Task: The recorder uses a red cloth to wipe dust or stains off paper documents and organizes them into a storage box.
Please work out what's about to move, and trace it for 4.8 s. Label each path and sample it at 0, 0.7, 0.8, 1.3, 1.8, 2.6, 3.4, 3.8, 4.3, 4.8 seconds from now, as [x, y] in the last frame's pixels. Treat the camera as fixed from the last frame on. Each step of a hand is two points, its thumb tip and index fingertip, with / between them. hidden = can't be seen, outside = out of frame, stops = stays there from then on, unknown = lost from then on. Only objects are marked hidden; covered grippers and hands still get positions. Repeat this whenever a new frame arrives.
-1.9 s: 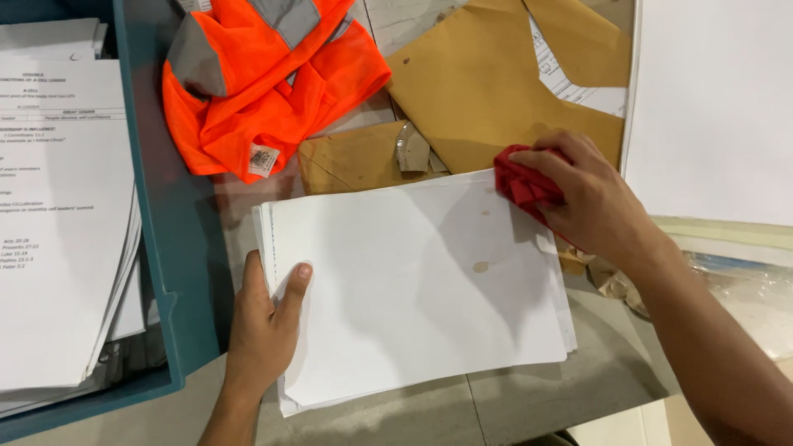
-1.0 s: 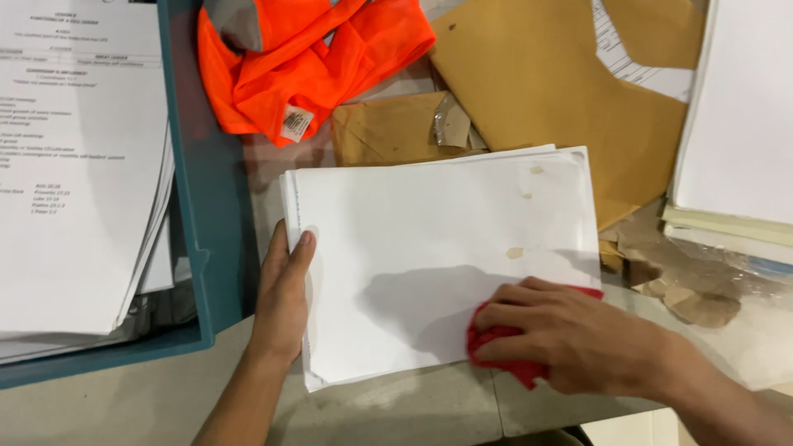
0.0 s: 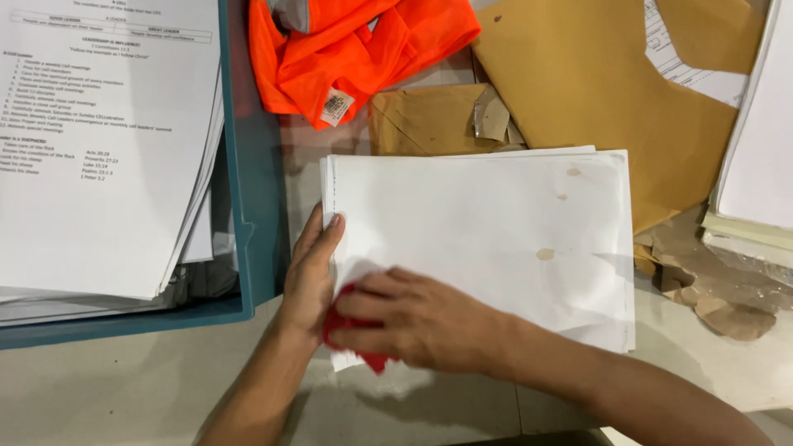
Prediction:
red cloth: [351, 330] [517, 320] [531, 323] [559, 203] [514, 282] [458, 310] [360, 275] [362, 178] [482, 282] [521, 277]
stained stack of white papers: [478, 255] [474, 257] [472, 256] [474, 255] [474, 254] [476, 252] [480, 253] [472, 262] [477, 259] [500, 275]
left hand: [339, 217]/[357, 193] [340, 217]/[355, 191] [342, 218]/[357, 193] [343, 220]/[357, 200] [344, 216]/[360, 198] [343, 216]/[359, 196] [315, 214]/[355, 198] [341, 228]/[354, 196] [372, 241]/[351, 193] [394, 258]/[379, 210]
right hand: [383, 347]/[335, 342] [542, 348]/[507, 302] [552, 352]/[515, 312] [561, 233]/[556, 179] [528, 323]/[497, 286] [478, 330]/[444, 311] [382, 282]/[340, 282] [376, 209]/[345, 158] [493, 298]/[452, 269] [526, 298]/[501, 252]

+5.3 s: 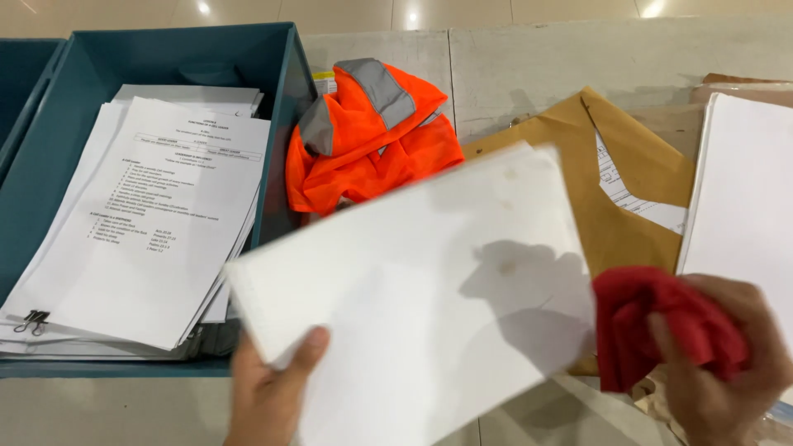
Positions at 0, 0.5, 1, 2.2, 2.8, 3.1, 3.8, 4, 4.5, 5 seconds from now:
red cloth: [657, 325] [594, 331] [581, 337] [578, 335] [664, 360] [789, 351] [711, 334] [672, 366] [621, 418] [625, 415]
stained stack of white papers: [415, 304] [108, 224] [110, 218] [140, 205] [173, 204] stops
clean white paper bundle: [746, 204] [746, 204] [746, 204] [746, 204] [746, 204] [746, 204] [746, 204] outside outside outside
left hand: [329, 331]/[322, 306] [105, 340]/[77, 323] [75, 304]/[45, 309] [104, 291]/[87, 298] [593, 280]/[577, 252] [720, 283]/[662, 263] [701, 268]/[684, 228] [715, 327]/[750, 284] [725, 350]/[759, 292] [709, 299]/[731, 287]
right hand: [640, 322]/[672, 293] [602, 321]/[618, 284] [582, 333]/[595, 294] [579, 333]/[589, 291] [668, 342]/[673, 306] outside [737, 337]/[748, 297] [698, 353]/[697, 325] [612, 429]/[610, 385] [622, 429]/[615, 385]

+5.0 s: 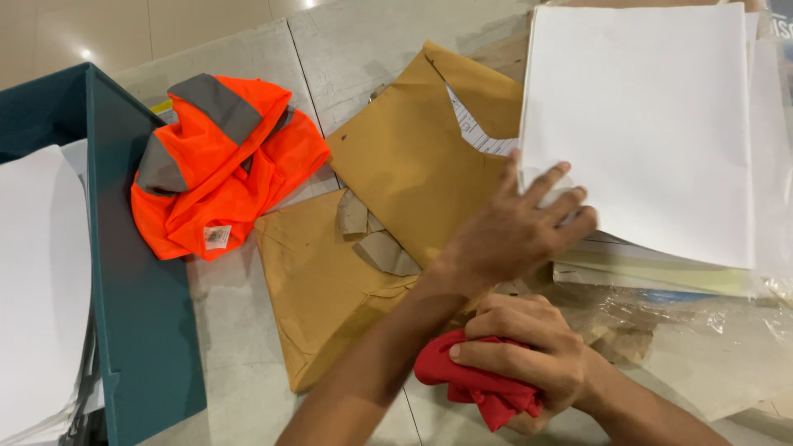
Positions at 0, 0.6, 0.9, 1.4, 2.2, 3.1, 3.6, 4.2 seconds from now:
red cloth: [478, 378] [534, 331] [681, 197] [663, 218] [478, 355] [397, 242] [365, 308] [265, 273]
clean white paper bundle: [638, 130] [553, 146] [535, 150] [501, 148] [350, 349] [318, 345] [306, 344] [318, 353]
pale green folder with white sheet: [657, 266] [610, 204] [579, 232] [530, 145] stops
left hand: [570, 227]/[582, 210] [399, 199]/[417, 169] [516, 309]/[511, 218] [440, 258]/[462, 219] [259, 260]/[248, 235] [289, 295]/[265, 261] [287, 296]/[252, 258] [273, 297]/[258, 257]
right hand: [483, 391]/[460, 352] [530, 352]/[523, 285] [750, 194]/[726, 178] [710, 213]/[711, 175] [464, 329]/[445, 264] [416, 276]/[375, 231] [383, 344]/[344, 298] [279, 293]/[243, 244]

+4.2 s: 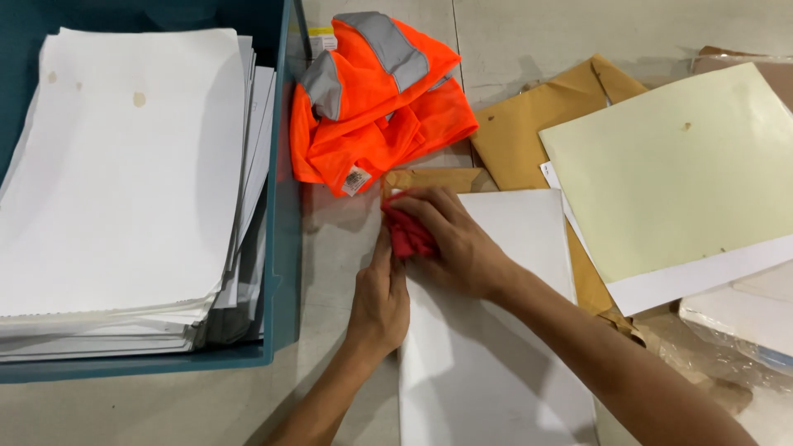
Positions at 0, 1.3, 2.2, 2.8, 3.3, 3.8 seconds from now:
red cloth: [408, 230] [419, 299] [493, 307] [507, 239] [459, 399] [394, 373]
clean white paper bundle: [496, 322] [488, 316] [482, 318] [462, 297] [458, 285] [459, 286]
left hand: [399, 256]/[385, 213] [381, 244]/[383, 219] [395, 246]/[401, 261] [401, 231]/[390, 223] [402, 229]/[384, 217] [399, 230]/[384, 220]
right hand: [410, 253]/[400, 195] [423, 342]/[401, 292] [505, 350]/[481, 301] [525, 294]/[497, 233] outside/[448, 410] [421, 425]/[372, 397]

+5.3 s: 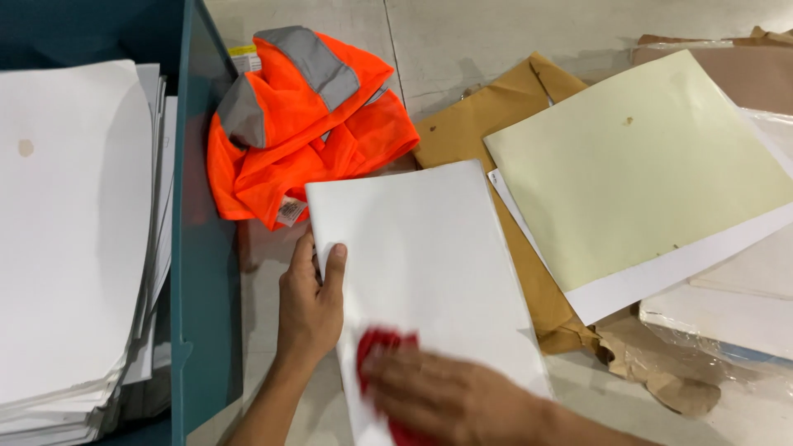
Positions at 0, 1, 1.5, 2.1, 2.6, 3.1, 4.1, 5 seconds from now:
red cloth: [389, 378] [423, 373] [400, 374] [360, 400] [477, 246] [612, 299] [490, 393] [337, 262]
clean white paper bundle: [424, 304] [431, 302] [427, 302] [431, 312] [433, 313] [366, 250] [440, 375] [444, 358]
left hand: [344, 246]/[334, 228] [346, 248]/[339, 229] [347, 247]/[339, 233] [339, 247]/[339, 232] [349, 250]/[340, 227] [307, 230]/[271, 116] [338, 362]/[352, 331] [347, 352]/[342, 321]
right hand: [420, 408]/[382, 381] [475, 353]/[450, 308] [435, 405]/[404, 376] [408, 383]/[371, 353] [478, 265]/[462, 218] [608, 261]/[601, 242] [492, 404]/[495, 358] [350, 313]/[320, 263]

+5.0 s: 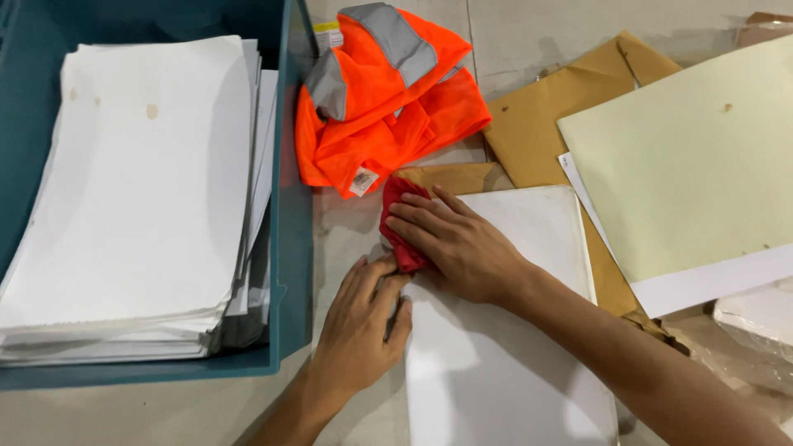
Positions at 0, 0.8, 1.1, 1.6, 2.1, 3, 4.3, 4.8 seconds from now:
red cloth: [405, 224] [555, 218] [560, 237] [550, 220] [466, 335] outside [641, 325] [608, 335]
clean white paper bundle: [502, 322] [503, 310] [483, 294] [493, 300] [513, 335] [515, 341] [399, 229] hidden
left hand: [409, 308]/[405, 279] [421, 308]/[409, 276] [415, 320]/[405, 283] [418, 305]/[398, 246] [396, 292]/[376, 241] [417, 305]/[400, 256] [378, 372]/[316, 298] unknown
right hand: [413, 272]/[390, 223] [555, 261]/[556, 197] [566, 281]/[559, 210] [549, 268]/[543, 197] [480, 373]/[451, 315] outside [649, 340]/[658, 295] [606, 354]/[616, 307]

